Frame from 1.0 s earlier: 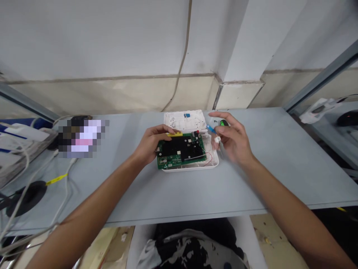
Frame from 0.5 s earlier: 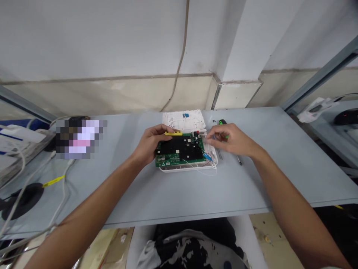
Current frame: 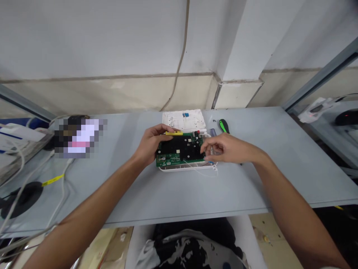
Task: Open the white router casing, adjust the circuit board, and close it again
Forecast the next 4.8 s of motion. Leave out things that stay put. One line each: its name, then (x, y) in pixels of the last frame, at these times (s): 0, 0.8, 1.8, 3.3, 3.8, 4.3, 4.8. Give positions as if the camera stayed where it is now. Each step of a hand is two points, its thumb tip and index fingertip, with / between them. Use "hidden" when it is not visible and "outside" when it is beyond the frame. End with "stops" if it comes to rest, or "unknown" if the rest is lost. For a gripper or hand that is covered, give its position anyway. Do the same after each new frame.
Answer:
green circuit board with black heatsink: (180, 149) (180, 150) (180, 151) (183, 153) (183, 156) (183, 154) (186, 155)
blue connector on thin white cable: (211, 161) (199, 171) hidden (218, 183) stops
left hand: (175, 138)/(173, 134) (175, 138)/(174, 134) (175, 140)/(173, 135) (178, 143)/(175, 137) (175, 134)/(177, 133) (168, 171)/(180, 138) (171, 172)/(183, 153)
right hand: (205, 161)/(202, 156) (190, 169)/(189, 173) (203, 196)/(178, 183) (197, 146)/(199, 143) (197, 139)/(201, 144) (196, 141)/(200, 147) (198, 142)/(199, 146)

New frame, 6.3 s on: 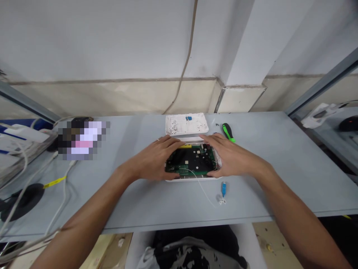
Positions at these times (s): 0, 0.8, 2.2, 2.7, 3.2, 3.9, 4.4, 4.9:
white vented router cover: (187, 123) (187, 123) (187, 123) (187, 123) (187, 123) (184, 121) (167, 125) (170, 131)
blue connector on thin white cable: (224, 189) (224, 189) (224, 189) (224, 189) (225, 187) (216, 127) (202, 113) (194, 121)
left hand: (179, 174)/(187, 146) (179, 174)/(187, 146) (174, 170)/(176, 165) (197, 179)/(206, 171) (195, 172)/(202, 165) (175, 121)/(166, 113) (152, 116)/(147, 106) (157, 121)/(151, 111)
right hand: (208, 174)/(197, 136) (209, 146)/(204, 146) (203, 147)/(204, 153) (218, 129)/(220, 135) (225, 192)/(222, 192) (211, 121)/(208, 120) (197, 122)/(202, 116) (193, 123)/(190, 124)

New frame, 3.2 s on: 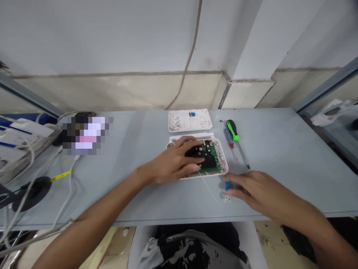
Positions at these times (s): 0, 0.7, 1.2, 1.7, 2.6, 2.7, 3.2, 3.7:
white vented router cover: (190, 120) (186, 117) (169, 121) (172, 128) (177, 134) stops
blue connector on thin white cable: (228, 185) (219, 126) (206, 111) (197, 119) (191, 122) stops
left hand: (197, 169)/(205, 162) (177, 117)/(168, 109) (154, 112)/(149, 102) (159, 117)/(153, 107) (165, 121)/(160, 112) (165, 121)/(159, 111) (167, 123)/(163, 114) (170, 123)/(164, 114)
right hand: (227, 190)/(224, 189) (216, 117)/(212, 117) (201, 119)/(206, 113) (197, 119)/(193, 121) (195, 120)/(195, 122) (195, 119)/(198, 124) (200, 119)/(197, 125) (198, 119)/(195, 127)

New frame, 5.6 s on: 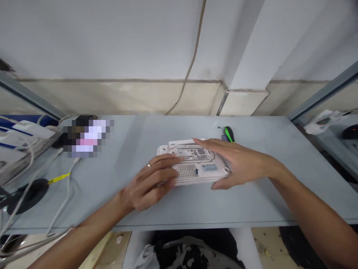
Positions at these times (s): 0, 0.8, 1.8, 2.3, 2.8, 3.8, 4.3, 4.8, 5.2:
white router casing with antennas: (194, 164) (200, 155) (201, 153) (198, 149) (196, 142) (200, 142) (190, 142) (194, 146) (193, 147)
white vented router cover: (194, 164) (201, 153) (202, 153) (198, 139) (196, 134) (200, 146) (191, 144) (194, 146) (193, 147)
left hand: (171, 179)/(179, 183) (184, 174)/(188, 133) (187, 174)/(197, 146) (183, 153)/(185, 139) (179, 152)/(183, 137) (179, 138)/(181, 130) (175, 131)/(175, 135) (174, 134)/(171, 138) (175, 135)/(172, 142)
right hand: (213, 190)/(193, 138) (213, 172)/(202, 146) (213, 170)/(203, 144) (212, 160)/(210, 139) (226, 132)/(219, 127) (225, 132)/(219, 130) (223, 132)/(216, 124) (224, 136)/(218, 139) (220, 136)/(216, 136)

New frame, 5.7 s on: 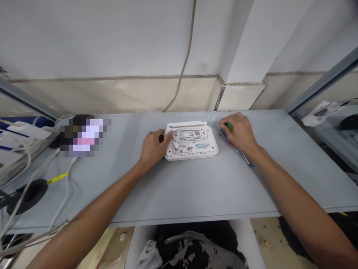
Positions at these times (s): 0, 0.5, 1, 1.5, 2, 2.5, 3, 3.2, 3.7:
white router casing with antennas: (191, 142) (191, 142) (191, 142) (191, 142) (191, 142) (191, 142) (190, 139) (196, 138) (198, 135)
white vented router cover: (191, 141) (191, 141) (191, 141) (191, 141) (191, 141) (191, 141) (190, 138) (196, 137) (198, 134)
small black screw: (220, 126) (214, 132) (213, 129) (213, 132) hidden hidden hidden hidden hidden
small black screw: hidden hidden hidden hidden hidden hidden (221, 127) (221, 127) (185, 146)
left hand: (173, 131)/(171, 139) (173, 131)/(172, 136) (174, 131)/(171, 135) (175, 131)/(171, 135) (174, 131)/(172, 134) (164, 129)/(163, 132) (167, 129)/(167, 131) (176, 128)/(175, 129) (179, 126)/(177, 130)
right hand: (223, 126)/(220, 128) (217, 133)/(216, 134) (214, 129)/(212, 132) (215, 136)/(211, 136) (220, 134)/(214, 132) (214, 134)/(212, 135) (221, 128)/(219, 130) (224, 126)/(225, 129) (189, 145)/(186, 149)

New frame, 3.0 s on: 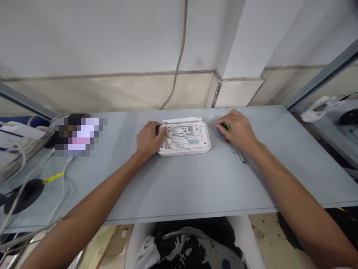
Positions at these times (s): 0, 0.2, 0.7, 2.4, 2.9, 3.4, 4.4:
white router casing with antennas: (184, 137) (191, 136) (193, 133) (192, 137) stops
white vented router cover: (184, 136) (191, 135) (193, 132) (192, 137) stops
green and black screwdriver: (229, 130) (229, 130) (229, 130) (237, 113) (229, 95) (218, 102) (212, 106)
small black screw: (216, 124) (217, 124) (180, 145) hidden hidden hidden hidden
left hand: (162, 127)/(162, 129) (172, 127)/(171, 127) (175, 124)/(173, 128) (176, 127)/(177, 120) (175, 128)/(176, 123) (174, 131)/(174, 127) (173, 135)/(177, 127)
right hand: (217, 125)/(215, 128) (219, 124)/(220, 126) (183, 143)/(181, 148) (234, 112)/(234, 96) (224, 95)/(236, 63) (211, 107)/(225, 67) (217, 92)/(224, 84)

